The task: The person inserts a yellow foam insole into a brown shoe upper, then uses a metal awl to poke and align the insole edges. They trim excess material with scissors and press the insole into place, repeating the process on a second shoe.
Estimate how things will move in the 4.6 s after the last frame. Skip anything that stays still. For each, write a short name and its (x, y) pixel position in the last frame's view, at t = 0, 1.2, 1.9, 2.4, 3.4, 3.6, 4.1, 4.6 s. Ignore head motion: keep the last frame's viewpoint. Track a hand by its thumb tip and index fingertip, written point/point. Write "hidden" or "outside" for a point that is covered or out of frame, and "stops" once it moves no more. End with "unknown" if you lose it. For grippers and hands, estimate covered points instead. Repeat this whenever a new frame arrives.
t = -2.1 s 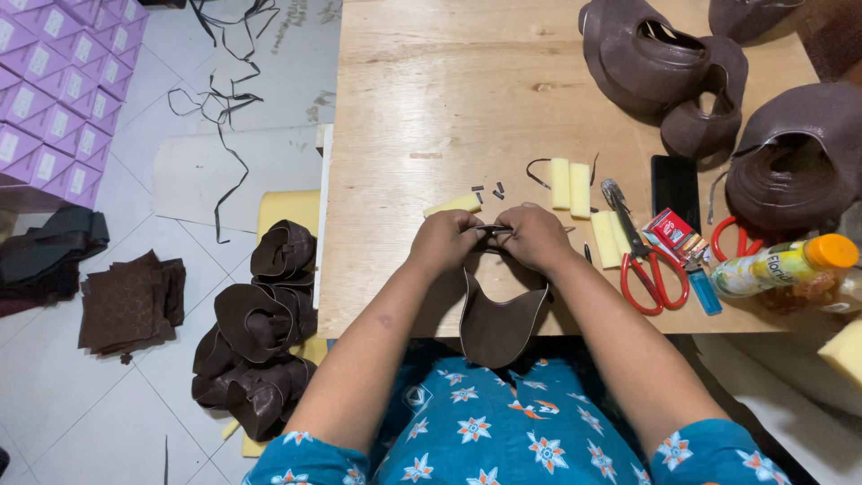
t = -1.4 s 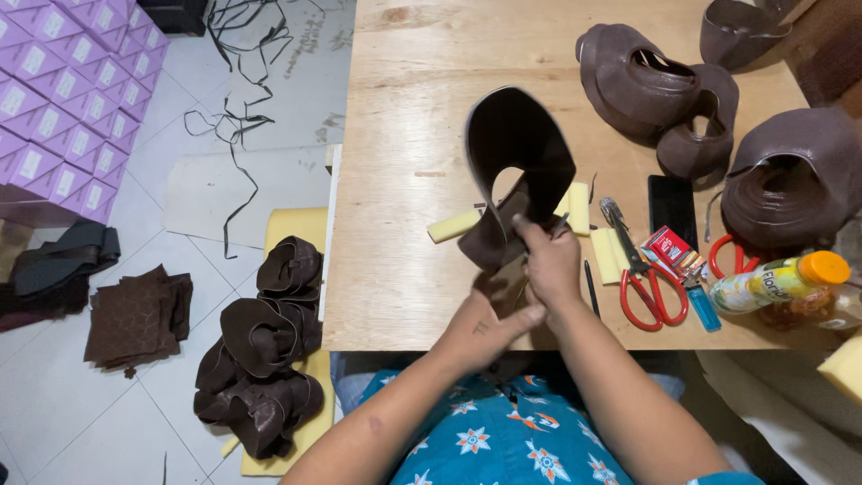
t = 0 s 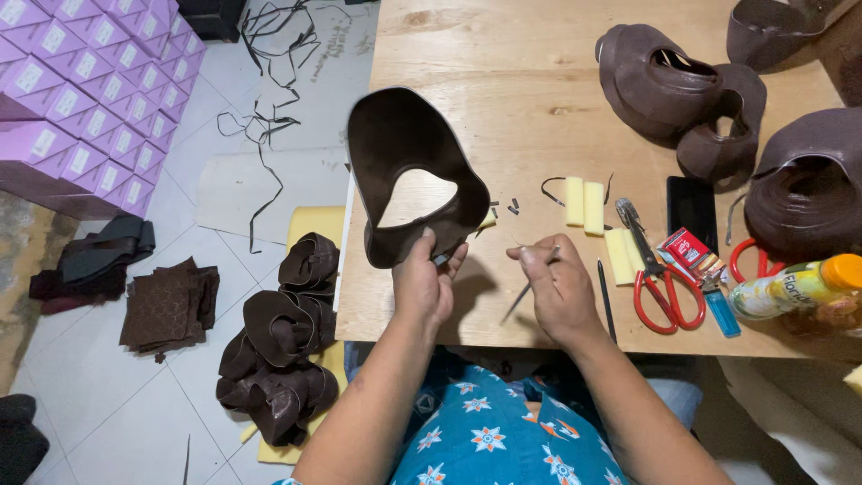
brown leather shoe upper: (415, 168) (405, 166) (423, 178) (451, 214) (527, 236) (533, 249) (517, 255) (516, 236)
metal awl: (532, 283) (522, 259) (518, 266) (567, 283) (531, 321) (530, 322) (528, 324) (533, 317)
left hand: (426, 230)/(435, 225) (420, 230)/(424, 224) (426, 229)/(440, 218) (433, 235)/(442, 226) (485, 277)/(487, 273) (486, 276)/(486, 257) (481, 277)/(489, 253) (480, 262)/(480, 250)
right hand: (527, 258)/(514, 259) (525, 261)/(515, 251) (522, 270)/(511, 261) (579, 260)/(556, 281) (512, 258)/(515, 277) (514, 279)/(500, 269) (522, 257)/(521, 261) (515, 256)/(515, 257)

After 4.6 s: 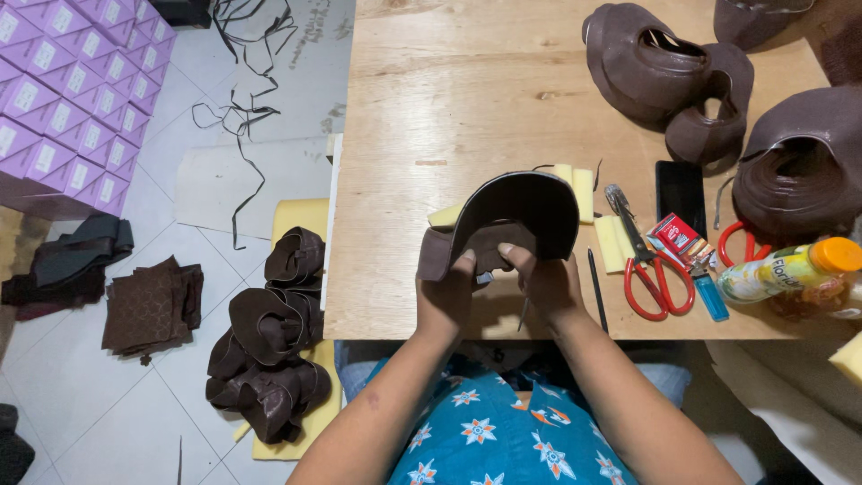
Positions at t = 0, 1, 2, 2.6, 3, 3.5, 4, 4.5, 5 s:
brown leather shoe upper: (505, 226) (394, 175) (408, 174) (419, 169) (440, 181) (452, 201) (451, 197) (463, 221) (456, 207)
metal awl: (524, 307) (538, 257) (513, 256) (516, 252) (517, 253) (525, 255) (532, 251) (540, 250) (530, 255)
left hand: (469, 254)/(469, 242) (424, 236)/(435, 235) (423, 237)/(435, 236) (428, 232)/(430, 225) (432, 240)/(427, 234) (433, 241)/(433, 224) (435, 233)/(442, 222) (446, 242)/(452, 223) (441, 233)/(446, 232)
right hand: (505, 247)/(504, 247) (558, 237)/(533, 233) (516, 256)/(506, 254) (520, 251)/(507, 246) (519, 252)/(504, 242) (529, 249)/(510, 247) (540, 248)/(520, 244) (547, 243)/(530, 245) (533, 250)/(515, 247)

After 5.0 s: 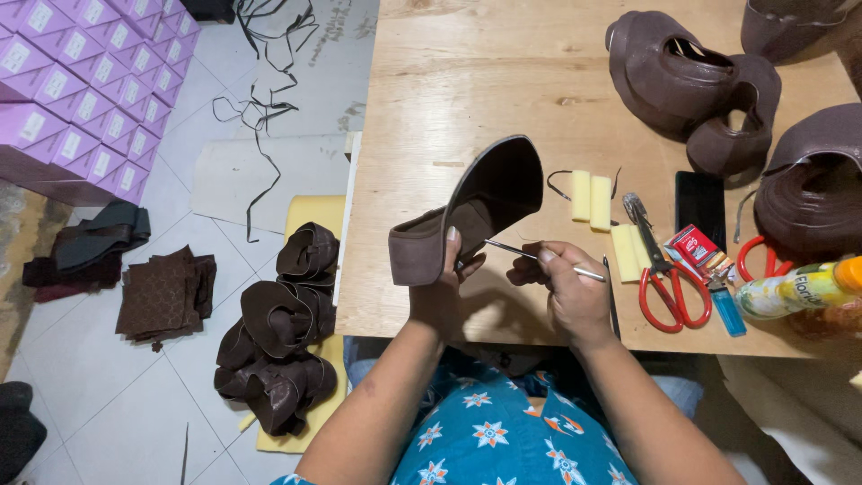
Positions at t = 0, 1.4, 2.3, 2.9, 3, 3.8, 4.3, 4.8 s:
brown leather shoe upper: (471, 209) (463, 199) (460, 191) (476, 195) (465, 197) (517, 247) (511, 255) (518, 253)
metal awl: (544, 260) (536, 267) (521, 272) (522, 273) (524, 277) (533, 307) (529, 319) (532, 316)
left hand: (455, 234)/(460, 234) (448, 234)/(451, 223) (452, 236)/(451, 226) (455, 236)/(463, 225) (453, 231)/(454, 220) (497, 252)/(500, 233) (481, 256)/(486, 250) (497, 262)/(488, 243)
right hand: (548, 255)/(529, 252) (532, 263)/(517, 256) (514, 273)/(506, 257) (509, 270)/(503, 254) (520, 277)/(513, 265) (537, 242)/(519, 257) (534, 248)/(512, 263) (525, 268)/(515, 267)

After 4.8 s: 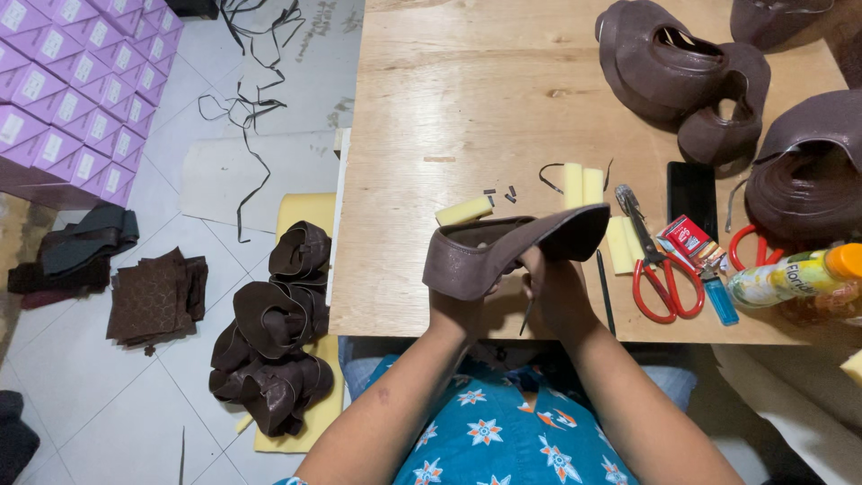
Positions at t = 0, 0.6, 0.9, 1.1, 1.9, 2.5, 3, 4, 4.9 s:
brown leather shoe upper: (512, 248) (517, 203) (514, 210) (518, 201) (430, 187) (454, 210) (457, 210) (433, 280) (439, 283)
metal awl: (527, 310) hidden hidden hidden (545, 247) (549, 246) (540, 249) (549, 253) (543, 255)
left hand: (490, 257)/(482, 238) (479, 249)/(488, 249) (479, 252)/(491, 256) (478, 254)/(485, 254) (438, 240)/(443, 235) (440, 238)/(450, 225) (446, 237)/(460, 251) (516, 273)/(498, 272) (506, 262)/(511, 270)
right hand: (519, 262)/(508, 261) (520, 243)/(516, 240) (521, 245)/(521, 248) (537, 232)/(527, 235) (572, 234)/(548, 245) (582, 230)/(553, 241) (539, 253)/(529, 251) (527, 255)/(520, 248) (523, 260)/(525, 257)

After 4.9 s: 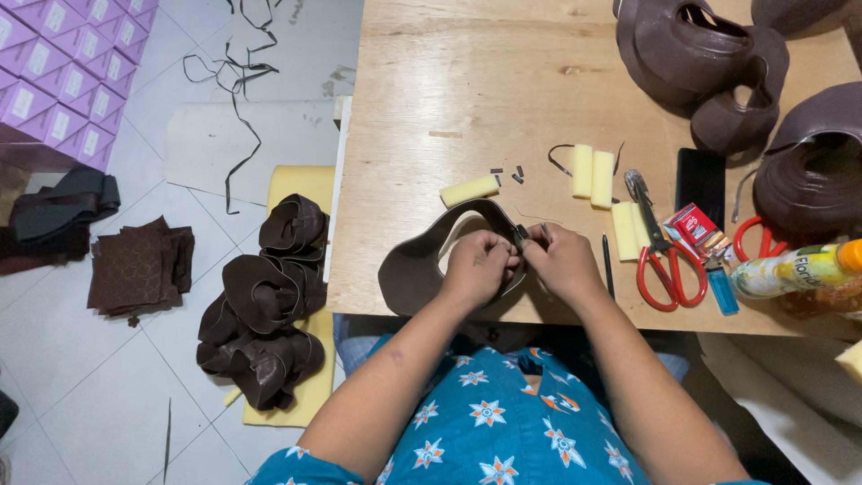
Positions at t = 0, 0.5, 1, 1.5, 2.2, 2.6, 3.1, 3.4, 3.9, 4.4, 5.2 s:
brown leather shoe upper: (438, 263) (440, 264) (446, 275) (455, 281) (455, 277) (456, 277) (482, 288) (477, 291) (476, 299) (479, 304) (480, 209)
metal awl: (545, 238) (549, 242) (544, 241) (575, 244) (553, 235) (543, 240) (541, 243) (550, 234) (574, 209) (579, 210) (585, 212)
left hand: (508, 244)/(511, 252) (515, 242)/(508, 249) (501, 249)/(499, 261) (497, 247)/(496, 251) (494, 243)/(491, 247) (494, 241)/(494, 248) (495, 226)/(503, 208) (499, 213)/(503, 207) (476, 226)/(488, 221) (483, 241)/(482, 231) (526, 240)/(530, 221)
right hand: (525, 243)/(526, 240) (524, 247)/(526, 253) (529, 243)/(536, 250) (582, 215)/(575, 229) (550, 218)/(548, 233) (530, 232)/(533, 238) (529, 237)/(532, 241) (530, 230)/(535, 237) (568, 198)/(563, 200) (499, 250)/(513, 246) (547, 200)/(558, 201)

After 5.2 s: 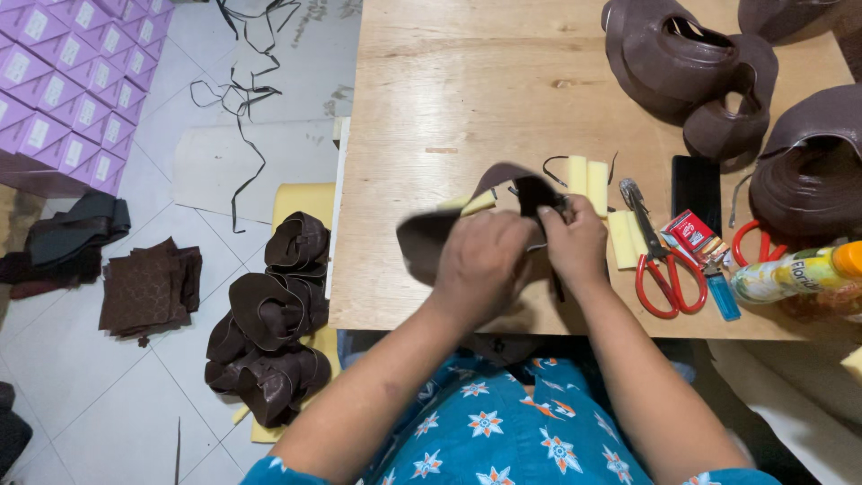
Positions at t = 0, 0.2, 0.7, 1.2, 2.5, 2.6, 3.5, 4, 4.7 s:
brown leather shoe upper: (478, 222) (548, 150) (545, 229) (535, 255) (522, 210) (508, 215) (527, 229) (533, 253) (457, 207)
metal awl: (583, 221) (584, 222) (544, 273) (518, 312) hidden hidden (575, 287) (549, 273) (512, 254)
left hand: (522, 251)/(525, 233) (556, 285)/(526, 260) (496, 246)/(491, 219) (485, 240)/(486, 226) (478, 242)/(481, 232) (467, 236)/(473, 226) (469, 261)/(466, 236) (477, 258)/(476, 255) (461, 231)/(467, 223)
right hand: (545, 210)/(556, 211) (540, 214)/(542, 219) (522, 234)/(518, 240) (523, 237)/(515, 241) (525, 238)/(517, 241) (522, 239)/(513, 246) (499, 281)/(502, 267) (505, 292)/(511, 283) (501, 259)/(500, 255)

